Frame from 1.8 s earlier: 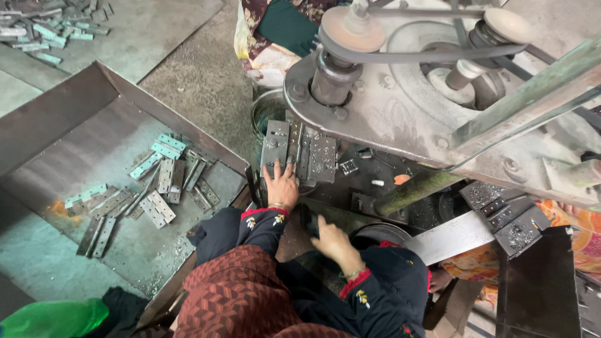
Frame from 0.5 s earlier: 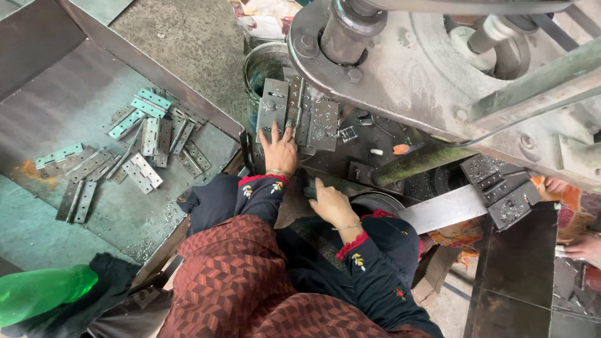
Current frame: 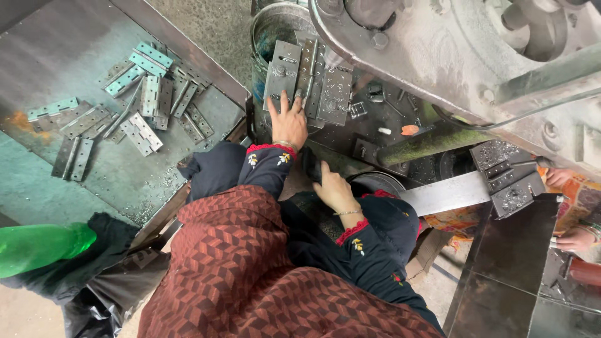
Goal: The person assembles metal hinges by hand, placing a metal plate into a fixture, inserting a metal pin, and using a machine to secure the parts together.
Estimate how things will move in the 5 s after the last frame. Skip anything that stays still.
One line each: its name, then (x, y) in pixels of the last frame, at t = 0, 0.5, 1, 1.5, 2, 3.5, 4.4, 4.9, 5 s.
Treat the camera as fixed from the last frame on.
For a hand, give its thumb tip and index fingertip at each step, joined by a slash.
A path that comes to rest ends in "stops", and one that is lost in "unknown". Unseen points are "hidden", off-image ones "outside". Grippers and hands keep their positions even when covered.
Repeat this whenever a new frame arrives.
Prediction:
steel hinge: (306, 103) (304, 105) (304, 102) (304, 90) (305, 80) (305, 114) (318, 113) (307, 107) (306, 104)
left hand: (301, 117)/(299, 108) (298, 121)/(298, 107) (300, 118)/(298, 107) (300, 110)/(300, 95) (299, 101)/(298, 92) (293, 139)/(295, 128) (302, 116)/(296, 97) (301, 128)/(297, 116) (302, 120)/(297, 110)
right hand: (315, 185)/(325, 160) (313, 194)/(322, 169) (309, 195)/(321, 171) (309, 197)/(319, 171) (311, 193)/(319, 168) (312, 187)/(322, 160) (339, 128)/(347, 117) (313, 160)/(318, 137) (314, 178)/(321, 153)

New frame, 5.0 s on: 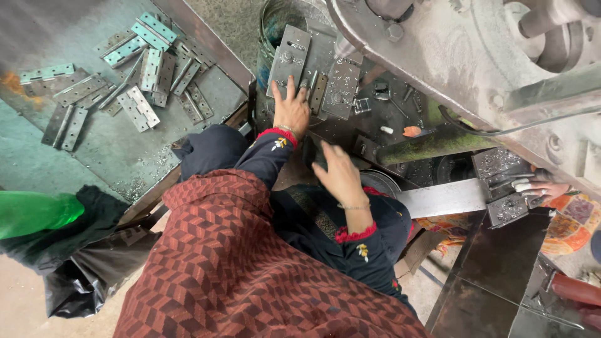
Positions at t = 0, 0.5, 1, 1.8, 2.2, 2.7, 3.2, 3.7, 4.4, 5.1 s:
black wrapped lever handle: (313, 152) (306, 163) (305, 167) (307, 155) (307, 168) (316, 160) (315, 157) (317, 157) (308, 159) (308, 159)
steel hinge: (315, 91) (315, 80) (317, 75) (317, 59) (321, 58) (329, 64) (322, 57) stops
left hand: (307, 107)/(303, 97) (309, 98)/(304, 86) (306, 93)/(307, 78) (304, 85)/(307, 68) (310, 86)/(312, 72) (258, 90)/(258, 70) (307, 82)/(307, 77) (287, 104)/(286, 100) (300, 176)/(309, 159) (308, 187)/(316, 162)
right hand: (315, 166)/(324, 142) (306, 187)/(318, 158) (305, 188)/(317, 161) (308, 178)/(320, 150) (307, 189)/(322, 163) (317, 178)/(330, 153) (314, 176)/(327, 149) (312, 175)/(325, 148) (331, 153)/(324, 151) (326, 167)/(327, 153)

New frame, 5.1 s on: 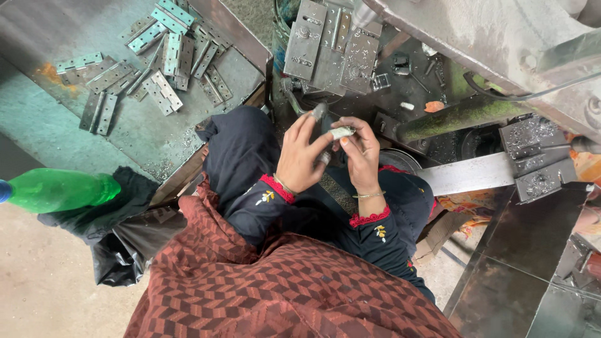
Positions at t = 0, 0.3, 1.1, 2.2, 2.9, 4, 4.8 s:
black wrapped lever handle: (324, 127) (324, 127) (324, 127) (335, 133) (334, 130) (333, 134) (333, 144)
steel hinge: (336, 29) (336, 29) (336, 29) (336, 29) (336, 29) (344, 27) (349, 19)
steel hinge: hidden hidden hidden (266, 74) (333, 71) (336, 60) (340, 56)
left hand: (324, 159)/(330, 133) (323, 161)/(333, 139) (258, 113)/(253, 92) (256, 89)/(244, 70) (328, 90)/(322, 82) (334, 83)/(327, 76) (334, 82)/(327, 78)
right hand: (341, 138)/(341, 123) (349, 137)/(350, 114) (340, 133)/(355, 107) (332, 152)/(338, 131) (334, 154)/(341, 129) (331, 156)/(342, 129) (333, 164)/(345, 140)

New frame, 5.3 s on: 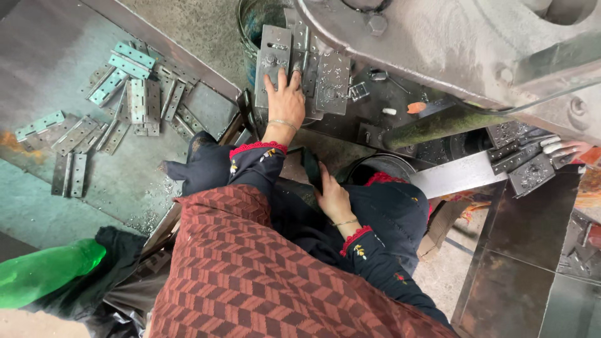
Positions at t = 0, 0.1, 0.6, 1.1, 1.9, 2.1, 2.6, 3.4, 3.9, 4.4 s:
steel hinge: (305, 69) (306, 67) (305, 60) (306, 54) (303, 99) (301, 97) (316, 111) (306, 89) (304, 85) (303, 80)
left hand: (301, 94)/(296, 87) (302, 93)/(297, 82) (300, 88)/(295, 81) (301, 91)/(296, 84) (294, 129)/(296, 113) (295, 122)/(295, 112) (294, 104)/(289, 96) (298, 111)/(296, 103) (296, 105)/(295, 97) (296, 104)/(295, 91)
right hand: (314, 191)/(321, 161) (315, 190)/(322, 161) (314, 191)/(323, 162) (316, 191)/(321, 162) (318, 180)/(326, 151) (317, 180)/(325, 150) (327, 136)/(342, 110) (318, 170)/(322, 148) (322, 183)/(327, 151) (320, 183)/(328, 153)

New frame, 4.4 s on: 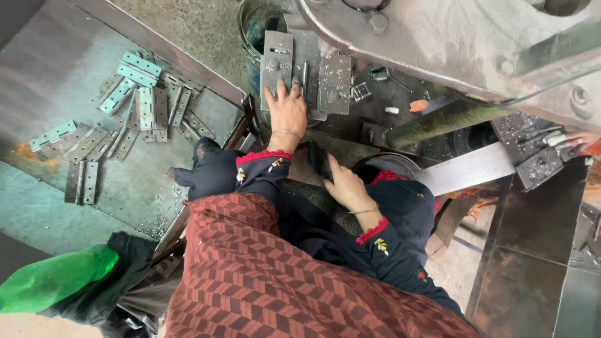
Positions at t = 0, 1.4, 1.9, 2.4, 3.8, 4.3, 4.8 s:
black wrapped lever handle: (319, 161) (317, 167) (316, 166) (318, 157) (313, 166) (312, 167) (337, 159)
steel hinge: (306, 81) (307, 74) (308, 69) (308, 65) (314, 50) stops
dark steel hinge: (195, 128) (195, 128) (195, 128) (195, 128) (195, 128) (180, 140) (191, 142)
left hand: (300, 104)/(298, 92) (300, 99)/(297, 92) (299, 93)/(298, 87) (299, 98)/(296, 89) (224, 109)/(212, 92) (195, 150)/(173, 143) (196, 156)/(170, 141)
right hand: (325, 180)/(332, 151) (321, 189)/(325, 160) (322, 185)/(327, 158) (322, 176)/(329, 147) (317, 182)/(320, 157) (315, 183)/(318, 158) outside

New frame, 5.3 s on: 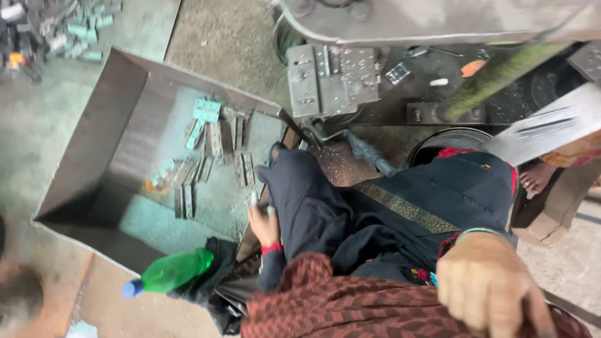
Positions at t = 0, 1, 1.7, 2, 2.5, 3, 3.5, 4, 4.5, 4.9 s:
black wrapped lever handle: (362, 149) (362, 149) (362, 149) (362, 149) (362, 149) (362, 149) (362, 149) (362, 149) (362, 149) (344, 126)
dark steel hinge: (244, 170) (244, 170) (244, 170) (244, 170) (244, 170) (244, 170) (244, 170) (244, 170) (245, 160) (246, 150)
left hand: (270, 207)/(256, 203) (332, 211)/(322, 194) (366, 220)/(360, 197) (361, 218)/(353, 196) (329, 197)/(320, 172) (294, 191)/(283, 172) (267, 255)/(256, 243) (193, 223)/(184, 210) (247, 164)/(236, 157) (250, 162)/(234, 156)
right hand: outside (490, 299)/(460, 266) (367, 307)/(344, 310) outside outside (328, 268)/(313, 262) (299, 277)/(274, 238) outside (345, 207)/(332, 199) (349, 142)/(344, 132)

